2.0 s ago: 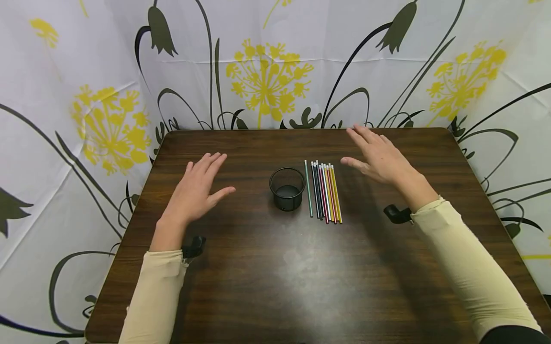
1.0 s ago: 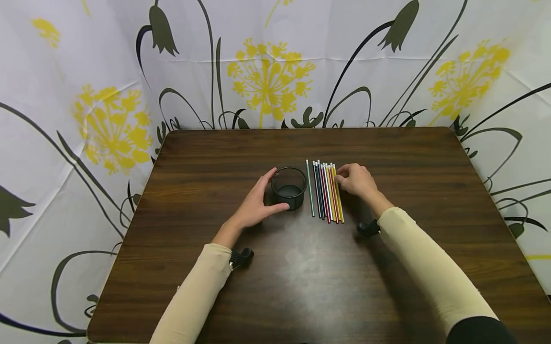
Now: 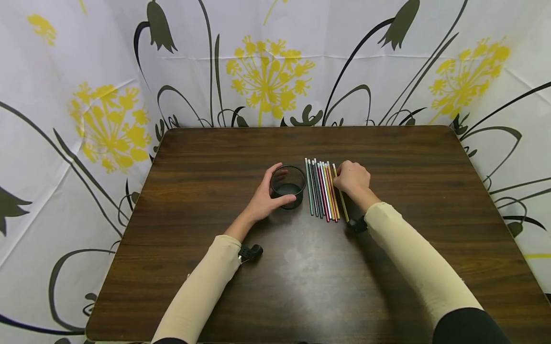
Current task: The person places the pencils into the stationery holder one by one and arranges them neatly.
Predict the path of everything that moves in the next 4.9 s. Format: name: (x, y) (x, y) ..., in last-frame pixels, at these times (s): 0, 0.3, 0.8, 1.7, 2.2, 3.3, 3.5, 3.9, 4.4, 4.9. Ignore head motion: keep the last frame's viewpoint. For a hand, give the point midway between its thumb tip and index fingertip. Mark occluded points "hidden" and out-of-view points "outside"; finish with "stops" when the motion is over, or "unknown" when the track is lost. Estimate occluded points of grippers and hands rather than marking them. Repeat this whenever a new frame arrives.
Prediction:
yellow pencil: (341, 193) (343, 191) (343, 162) (296, 165) (291, 177) (289, 169) stops
right hand: (327, 178) (329, 173) (329, 143) (285, 156) (280, 172) (278, 160) (278, 159) (278, 158) (282, 154) (319, 162)

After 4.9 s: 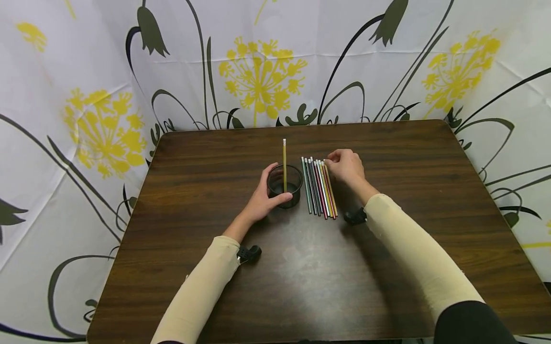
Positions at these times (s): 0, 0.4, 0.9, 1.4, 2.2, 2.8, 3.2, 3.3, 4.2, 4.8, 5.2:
yellow pencil: (331, 188) (330, 188) (334, 191) (340, 179) (307, 147) (291, 170) (288, 174) (288, 173) (287, 168) stops
right hand: (315, 160) (316, 172) (320, 174) (328, 160) (301, 134) (280, 162) (278, 167) (277, 166) (276, 158) (276, 158) (294, 152)

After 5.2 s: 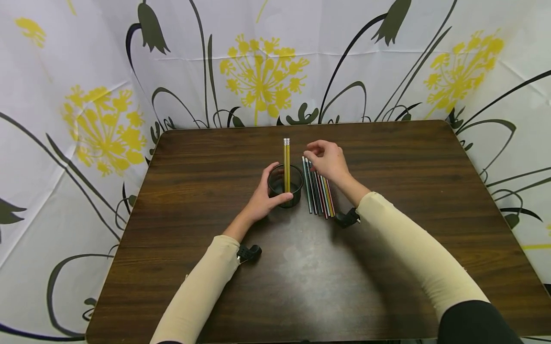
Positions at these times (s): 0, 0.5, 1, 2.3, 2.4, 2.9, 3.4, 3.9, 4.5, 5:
red pencil: (330, 193) (330, 190) (331, 194) (296, 147) (290, 156) (280, 172) (282, 173) (282, 169) stops
right hand: (295, 151) (315, 171) (318, 175) (287, 132) (280, 140) (269, 163) (270, 165) (271, 157) stops

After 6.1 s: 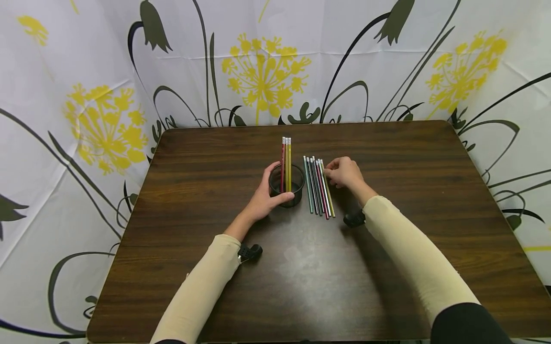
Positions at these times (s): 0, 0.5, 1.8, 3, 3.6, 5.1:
yellow pencil: (328, 188) (328, 190) (320, 145) (293, 173) (295, 171) (292, 166)
right hand: (314, 170) (315, 174) (310, 126) (283, 166) (285, 163) (284, 155)

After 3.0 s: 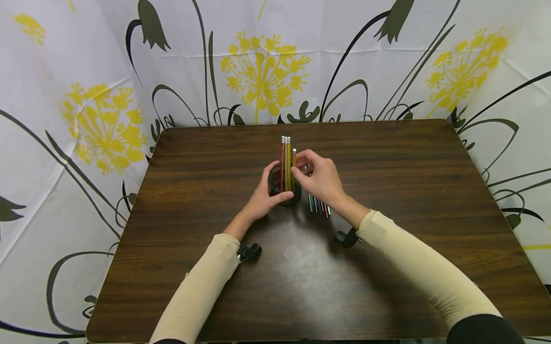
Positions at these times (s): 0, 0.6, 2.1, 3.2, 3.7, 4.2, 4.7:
teal green pencil: (325, 191) (325, 191) (325, 191) (325, 187) (330, 191) (330, 172) (317, 143)
right hand: (283, 166) (285, 162) (284, 154) (311, 174) (314, 177) (318, 156) (310, 128)

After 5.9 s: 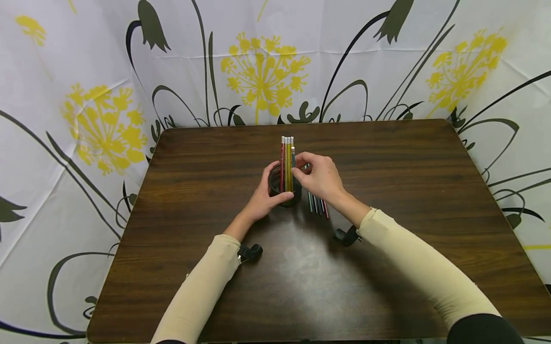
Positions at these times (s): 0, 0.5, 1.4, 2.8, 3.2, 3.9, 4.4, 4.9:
red pencil: (326, 208) (326, 208) (326, 208) (324, 192) (328, 195) (322, 153) (285, 159) (280, 175)
right hand: (282, 167) (284, 165) (282, 159) (310, 177) (312, 179) (312, 138) (277, 149) (269, 169)

